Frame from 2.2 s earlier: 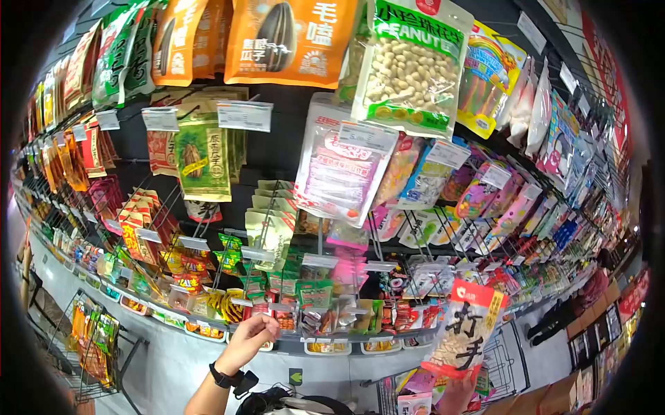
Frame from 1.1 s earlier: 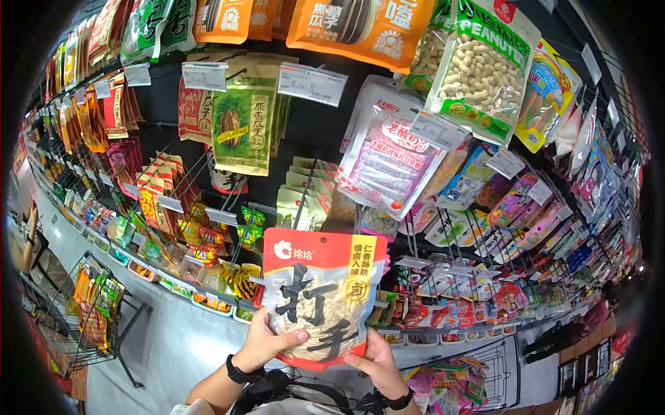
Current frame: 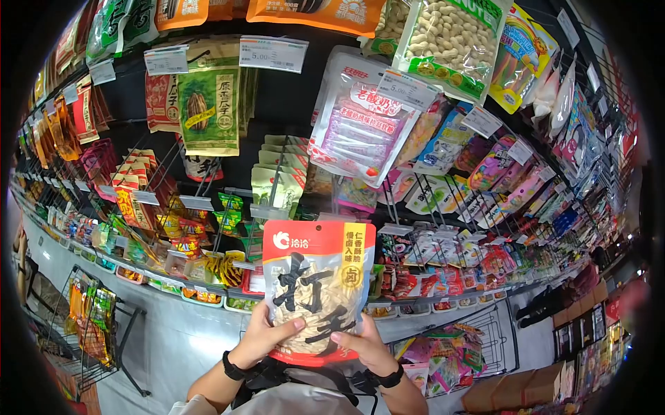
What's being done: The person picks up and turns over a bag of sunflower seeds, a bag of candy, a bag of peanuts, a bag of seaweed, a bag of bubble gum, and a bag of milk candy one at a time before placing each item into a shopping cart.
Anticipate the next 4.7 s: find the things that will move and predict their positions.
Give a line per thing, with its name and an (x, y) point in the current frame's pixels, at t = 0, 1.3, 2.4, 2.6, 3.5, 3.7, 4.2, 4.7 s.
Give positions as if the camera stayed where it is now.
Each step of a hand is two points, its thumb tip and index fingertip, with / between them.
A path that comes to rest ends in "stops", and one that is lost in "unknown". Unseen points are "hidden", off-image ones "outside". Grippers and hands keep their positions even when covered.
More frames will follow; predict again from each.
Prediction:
red and silver bag of sunflower seeds: (316, 293) (285, 290) (240, 275) (228, 268) (173, 232) (175, 235) (175, 240) (173, 240)
left hand: (302, 321)/(298, 299) (265, 333)/(264, 294) (231, 319)/(225, 285) (224, 311)/(216, 283) (164, 291)/(154, 253) (146, 278)/(145, 257) (152, 274)/(153, 256) (154, 268)/(152, 259)
right hand: (333, 335)/(334, 308) (310, 327)/(312, 309) (273, 304)/(273, 289) (272, 296)/(275, 274) (169, 282)/(166, 259) (174, 275)/(169, 259) (180, 276)/(176, 256) (181, 267)/(177, 253)

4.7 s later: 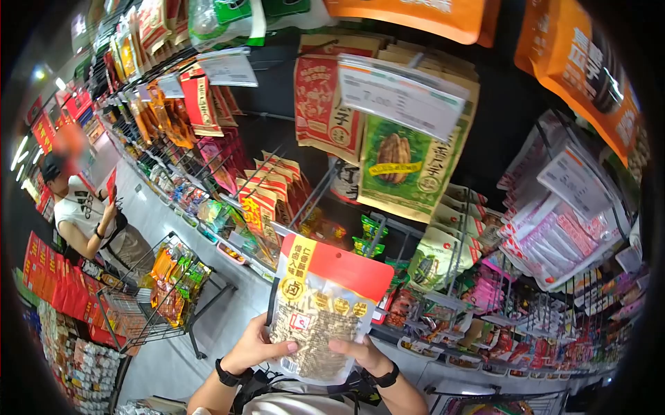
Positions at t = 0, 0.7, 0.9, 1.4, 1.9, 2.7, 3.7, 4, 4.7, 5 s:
red and silver bag of sunflower seeds: (325, 309) (279, 278) (259, 277) (315, 283) (311, 262) (322, 300) (294, 270) (296, 264) (299, 259) (297, 253)
left hand: (298, 346)/(290, 320) (269, 322)/(255, 292) (259, 328)/(247, 299) (290, 352)/(294, 286) (235, 294)/(259, 267) (249, 242)/(262, 215) (246, 257)/(262, 232) (245, 256)/(262, 233) (240, 243)/(260, 228) (239, 240)/(260, 230)
right hand: (330, 345)/(324, 319) (332, 335)/(337, 313) (310, 342)/(314, 306) (275, 355)/(320, 281) (273, 297)/(295, 276) (303, 322)/(322, 311) (289, 291)/(302, 272) (289, 286)/(301, 269) (288, 280)/(302, 267) (286, 274)/(299, 264)

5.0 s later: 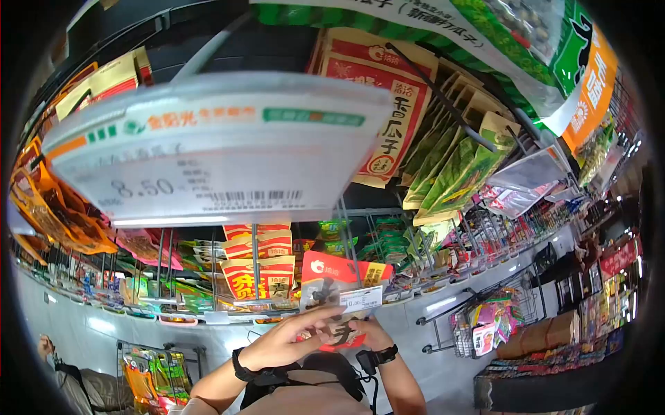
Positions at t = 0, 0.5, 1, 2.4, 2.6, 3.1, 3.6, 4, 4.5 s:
red and silver bag of sunflower seeds: (341, 299) (329, 241) (321, 211) (322, 199) stops
left hand: (326, 338)/(341, 311) (269, 341)/(274, 333) (222, 361)/(228, 359) (424, 369)/(424, 372) (457, 376)/(453, 380) (499, 372)/(496, 375) (516, 335)/(517, 334) (519, 293)/(518, 294) (517, 277)/(517, 277)
right hand: (350, 324)/(342, 306) (343, 252)/(340, 247) (333, 211)/(331, 211) (459, 402)/(459, 398) (462, 407)/(462, 403) outside outside (505, 389)/(504, 388) (509, 355)/(507, 354)

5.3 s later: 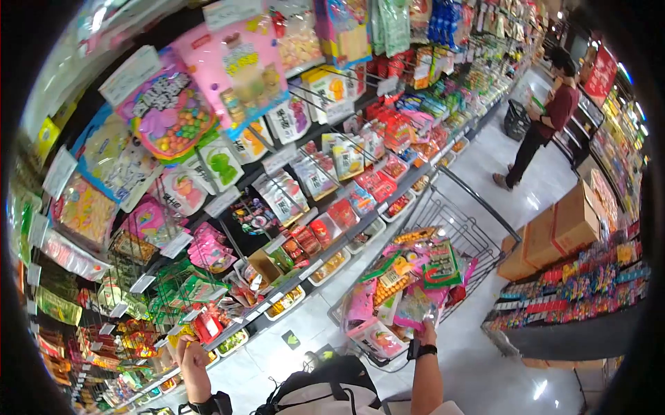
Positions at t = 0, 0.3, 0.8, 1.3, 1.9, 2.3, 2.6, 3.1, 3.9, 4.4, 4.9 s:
pink bag of candy: (420, 305) (421, 313) (345, 336) (136, 360) (134, 377) (153, 377) (162, 381) (157, 380) (167, 383) (179, 392) (175, 392)
left hand: (192, 346)/(191, 342) (179, 357)/(181, 354) (161, 379)/(161, 373) (142, 414)/(141, 391) (145, 409)/(133, 389) (156, 414)/(146, 389) (163, 409)/(158, 388) (161, 412)/(153, 391) outside/(163, 413) (163, 414)/(164, 395) (166, 412)/(165, 395)
right hand: (426, 318)/(424, 319) (433, 326)/(433, 326) (360, 384)/(363, 376) (158, 400)/(155, 386) (159, 413)/(151, 385) (170, 401)/(169, 383) (175, 409)/(172, 388) (171, 408)/(168, 388) (183, 402)/(183, 380) (185, 396)/(185, 384) (175, 398)/(176, 380)

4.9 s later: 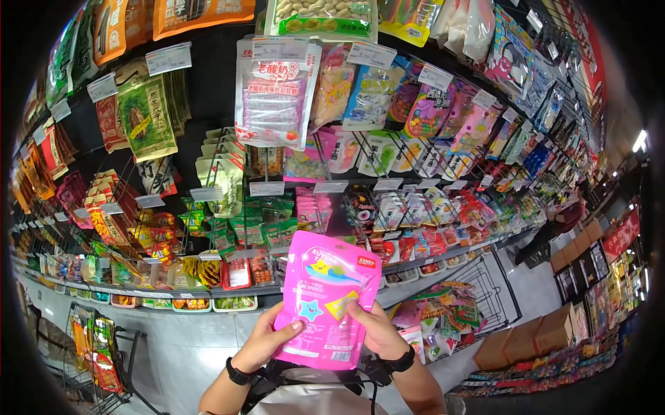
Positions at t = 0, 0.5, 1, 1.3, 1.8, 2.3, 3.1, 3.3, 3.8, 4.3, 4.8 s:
pink bag of candy: (327, 301) (325, 300) (321, 309) (324, 316) (309, 308) (298, 300) (308, 306) (305, 306) (301, 303) (303, 283) (319, 281)
left hand: (301, 324)/(302, 302) (301, 322)/(303, 307) (296, 330)/(299, 317) (296, 336)/(300, 320) (284, 330)/(287, 315) (272, 321)/(275, 306) (287, 327)/(285, 305) (288, 332)/(283, 306) (286, 330)/(280, 305) (298, 342)/(288, 303) (311, 354)/(319, 318)
right hand: (352, 303)/(342, 287) (348, 306)/(339, 290) (344, 314)/(335, 299) (347, 319)/(336, 306) (332, 312)/(323, 299) (319, 299)/(312, 287) (328, 304)/(320, 291) (326, 304)/(319, 291) (324, 301)/(318, 287) (291, 345)/(308, 286) (308, 331)/(318, 288)

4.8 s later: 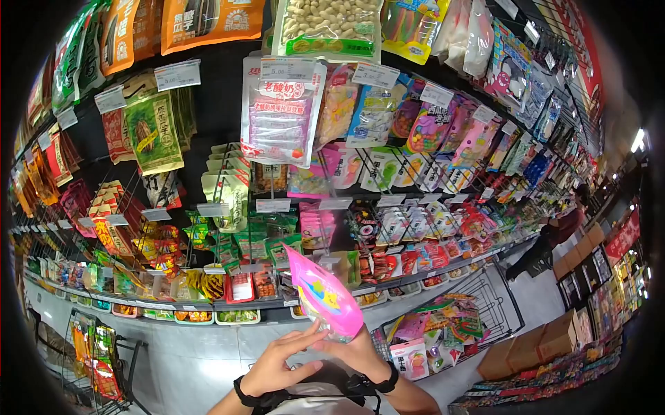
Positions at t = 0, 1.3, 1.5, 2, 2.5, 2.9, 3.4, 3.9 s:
pink bag of candy: (325, 296) (350, 238) (345, 236) (338, 231) (330, 229) (324, 209) (322, 189) (319, 176)
left hand: (319, 366)/(326, 331) (330, 220)/(327, 208) (331, 222)/(326, 210) (332, 223)/(328, 213) (331, 227)/(328, 214) (332, 232)/(327, 219) (316, 242)/(311, 232) (294, 257)/(293, 245)
right hand: (315, 345)/(324, 303) (360, 242)/(354, 237) (357, 240)/(351, 235) (351, 231)/(345, 226) (344, 232)/(339, 229) (339, 206)/(333, 204) (330, 187)/(326, 185) (341, 201)/(341, 193)

